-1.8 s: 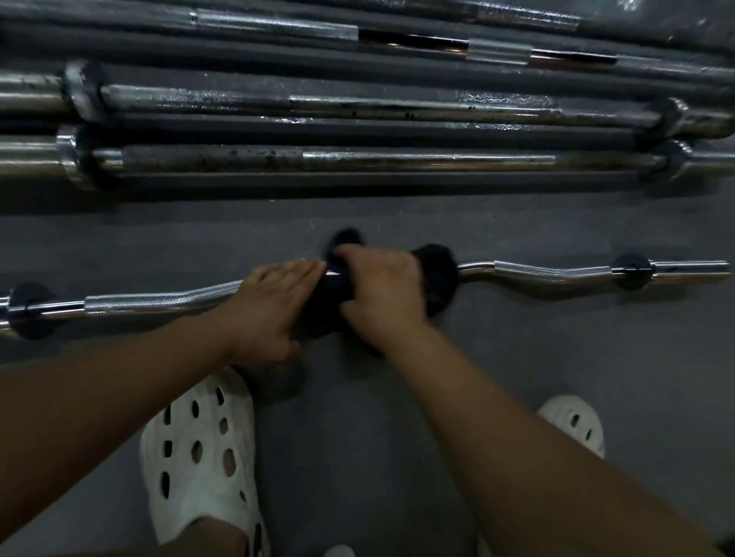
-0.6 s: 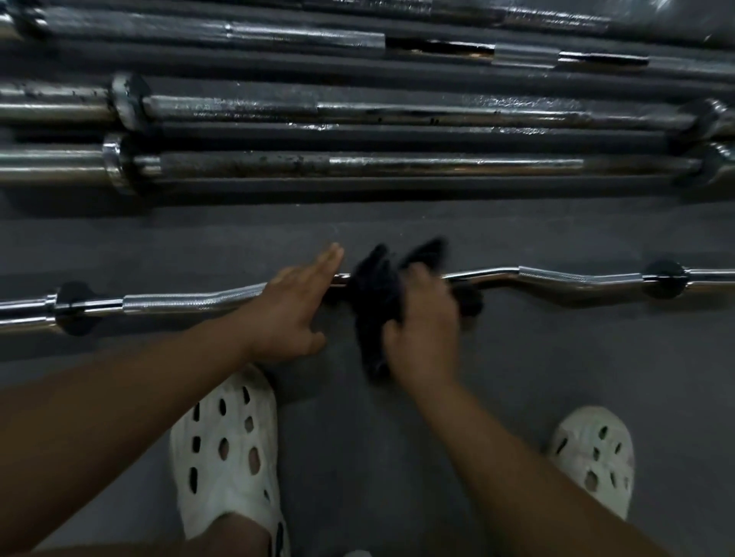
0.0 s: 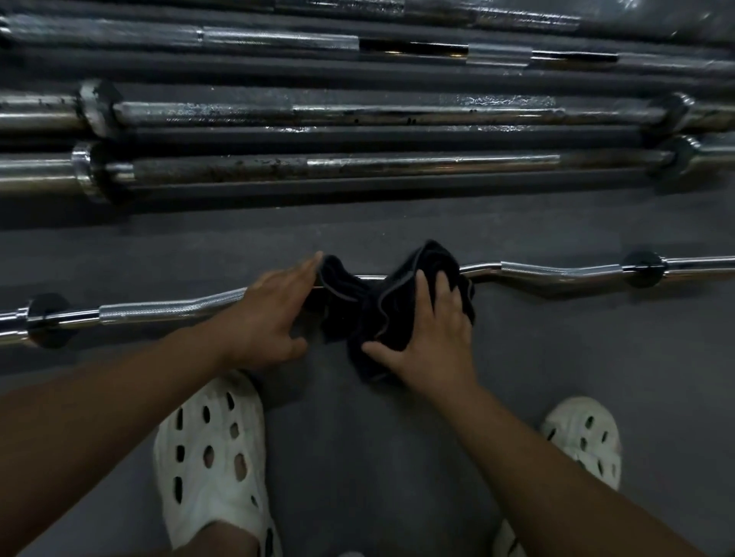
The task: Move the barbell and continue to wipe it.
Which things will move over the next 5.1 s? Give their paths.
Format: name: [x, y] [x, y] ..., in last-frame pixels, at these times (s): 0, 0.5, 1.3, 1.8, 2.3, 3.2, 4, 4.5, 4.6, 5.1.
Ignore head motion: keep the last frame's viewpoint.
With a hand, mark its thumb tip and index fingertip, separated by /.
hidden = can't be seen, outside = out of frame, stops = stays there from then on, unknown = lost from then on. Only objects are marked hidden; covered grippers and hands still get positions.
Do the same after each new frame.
dark cleaning cloth: [390, 308] [375, 298] [359, 299] [339, 288] [310, 295] [387, 275] [399, 283] [406, 275] [339, 289] [357, 289]
chrome EZ curl bar: [379, 280] [381, 283] [382, 280] [388, 282] [384, 284] [380, 283] [399, 281] stops
left hand: [306, 344]/[320, 252] [264, 355]/[275, 280] [268, 301]/[253, 297] [263, 322]/[273, 273] [272, 324]/[264, 274] [282, 333]/[264, 274] [285, 337]/[268, 271] stops
right hand: [369, 339]/[425, 272] [387, 316]/[397, 270] [361, 307]/[388, 264] [342, 324]/[346, 273] [320, 313]/[315, 266] [408, 269]/[398, 213] [420, 280]/[430, 252] [415, 293]/[428, 263] [355, 315]/[346, 279] [355, 323]/[368, 291]

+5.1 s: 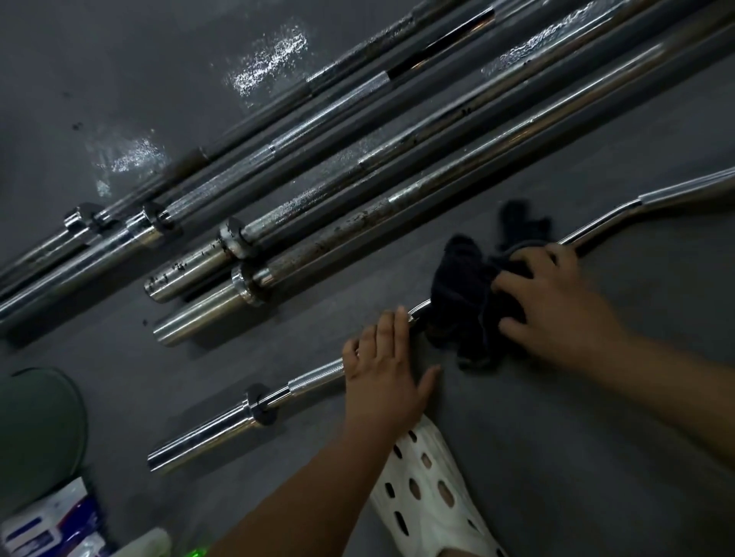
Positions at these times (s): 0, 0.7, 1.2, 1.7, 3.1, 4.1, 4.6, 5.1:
dark cleaning cloth: [482, 293] [549, 248] [480, 335] [514, 393] [416, 329] [322, 379] [305, 401] [357, 350]
chrome EZ curl bar: [528, 264] [535, 262] [530, 269] [530, 269] [511, 275] [519, 271] stops
left hand: [437, 362]/[396, 306] [437, 365]/[397, 307] [372, 393]/[336, 319] outside/[140, 446] [290, 440]/[268, 367] [298, 442]/[258, 361] [288, 445]/[257, 359] [296, 441]/[260, 360]
right hand: [496, 327]/[494, 290] [533, 270]/[545, 229] [477, 324]/[466, 301] [518, 380]/[502, 342] [409, 319]/[415, 295] [331, 394]/[320, 367] [315, 399]/[292, 370] [356, 353]/[355, 318]

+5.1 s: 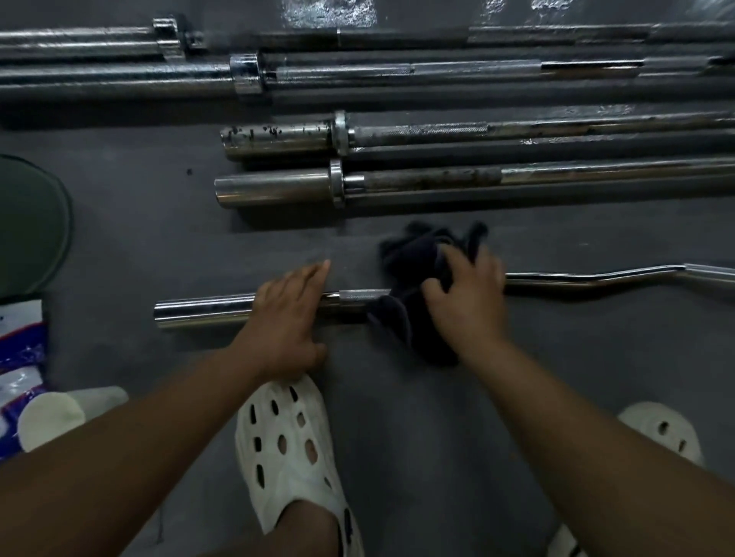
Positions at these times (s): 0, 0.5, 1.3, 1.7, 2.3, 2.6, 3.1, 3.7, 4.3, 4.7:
dark cleaning cloth: [423, 287] [452, 300] [352, 324] [391, 309] [405, 298] [367, 309] [430, 299] [446, 292] [338, 308] [446, 280]
right hand: [424, 289]/[432, 259] [469, 302]/[463, 280] [384, 336]/[361, 281] [413, 315]/[420, 289] [424, 279]/[438, 257] [407, 299]/[398, 271] [417, 317]/[411, 272] [461, 273]/[471, 253] [343, 323]/[330, 285] [439, 278]/[432, 249]

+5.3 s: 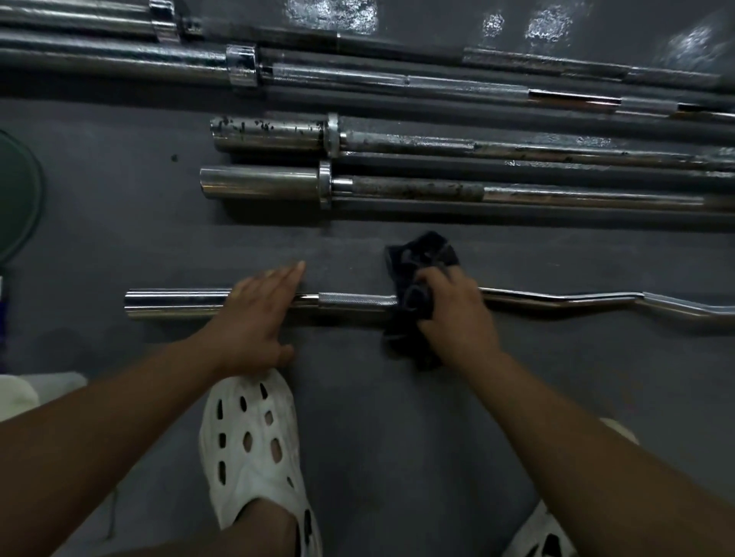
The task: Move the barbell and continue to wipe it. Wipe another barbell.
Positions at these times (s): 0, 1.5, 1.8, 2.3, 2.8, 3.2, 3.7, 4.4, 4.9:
dark cleaning cloth: [417, 296] [417, 304] [329, 305] [334, 300] [571, 260] outside outside outside outside
chrome EZ curl bar: [551, 301] [536, 302] [534, 301] [527, 297] [540, 298] stops
left hand: [298, 352]/[300, 260] [297, 348]/[306, 258] [303, 350]/[306, 262] [304, 354]/[305, 266] [436, 278]/[472, 90] outside outside [707, 255]/outside outside
right hand: [424, 323]/[417, 286] [426, 299]/[443, 275] [350, 311]/[347, 290] [367, 315]/[375, 293] [604, 259]/[613, 209] outside outside outside outside

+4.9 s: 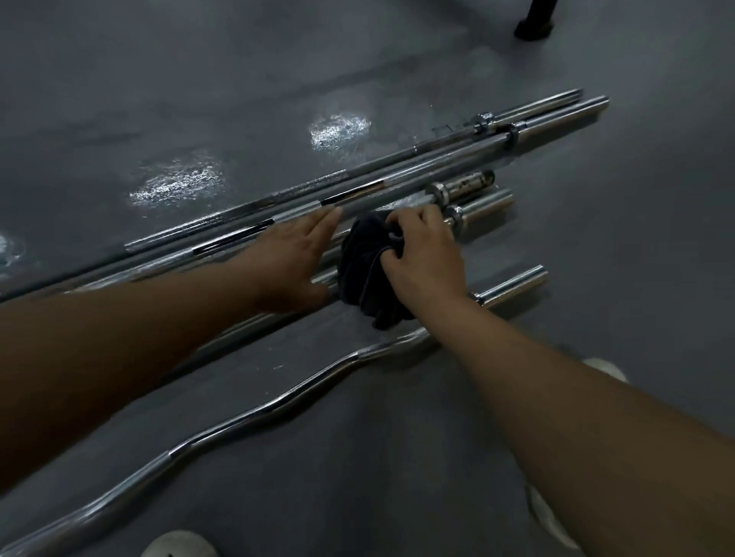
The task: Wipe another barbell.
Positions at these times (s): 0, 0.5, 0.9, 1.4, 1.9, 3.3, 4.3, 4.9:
dark cleaning cloth: [373, 269] [443, 291] [461, 257] [454, 237] [492, 213] [412, 251] [435, 260] [431, 257]
short straight steel barbell: [255, 323] [255, 323] [255, 323] [255, 323] [255, 323] [288, 301] [293, 322] [294, 315]
left hand: [333, 288]/[341, 202] [375, 319]/[354, 218] [402, 296]/[386, 198] [409, 261]/[393, 197] [430, 223]/[418, 151] [328, 303]/[315, 284] [323, 319]/[314, 312] [340, 311]/[321, 311]
right hand: [392, 248]/[390, 224] [462, 252]/[454, 221] [492, 217]/[488, 187] [465, 224]/[463, 204] [495, 205]/[498, 168] [409, 252]/[405, 233] [439, 240]/[446, 236] [434, 249]/[436, 229]

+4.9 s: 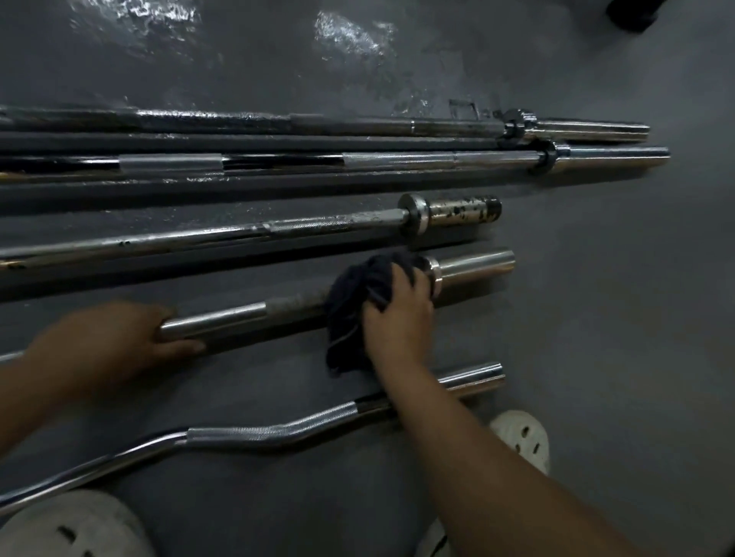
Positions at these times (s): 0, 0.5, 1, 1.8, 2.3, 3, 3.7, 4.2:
dark cleaning cloth: [365, 310] [303, 315] [366, 303] [360, 311] [371, 311] [394, 307] [327, 308] [364, 302]
short straight steel barbell: [109, 340] [90, 337] [104, 345] [82, 351] [90, 349] [87, 340] [82, 345] [90, 354]
left hand: [195, 349]/[168, 334] [200, 333]/[164, 323] [220, 348]/[192, 328] [222, 343]/[193, 330] [221, 350]/[201, 338] [226, 335]/[202, 321] [231, 341]/[201, 321] [216, 354]/[200, 331]
right hand: [373, 301]/[389, 269] [328, 326]/[322, 277] [407, 277]/[414, 254] [324, 304]/[330, 275] [393, 311]/[386, 271] [412, 289]/[422, 250] [355, 287]/[349, 247] [377, 302]/[392, 266]

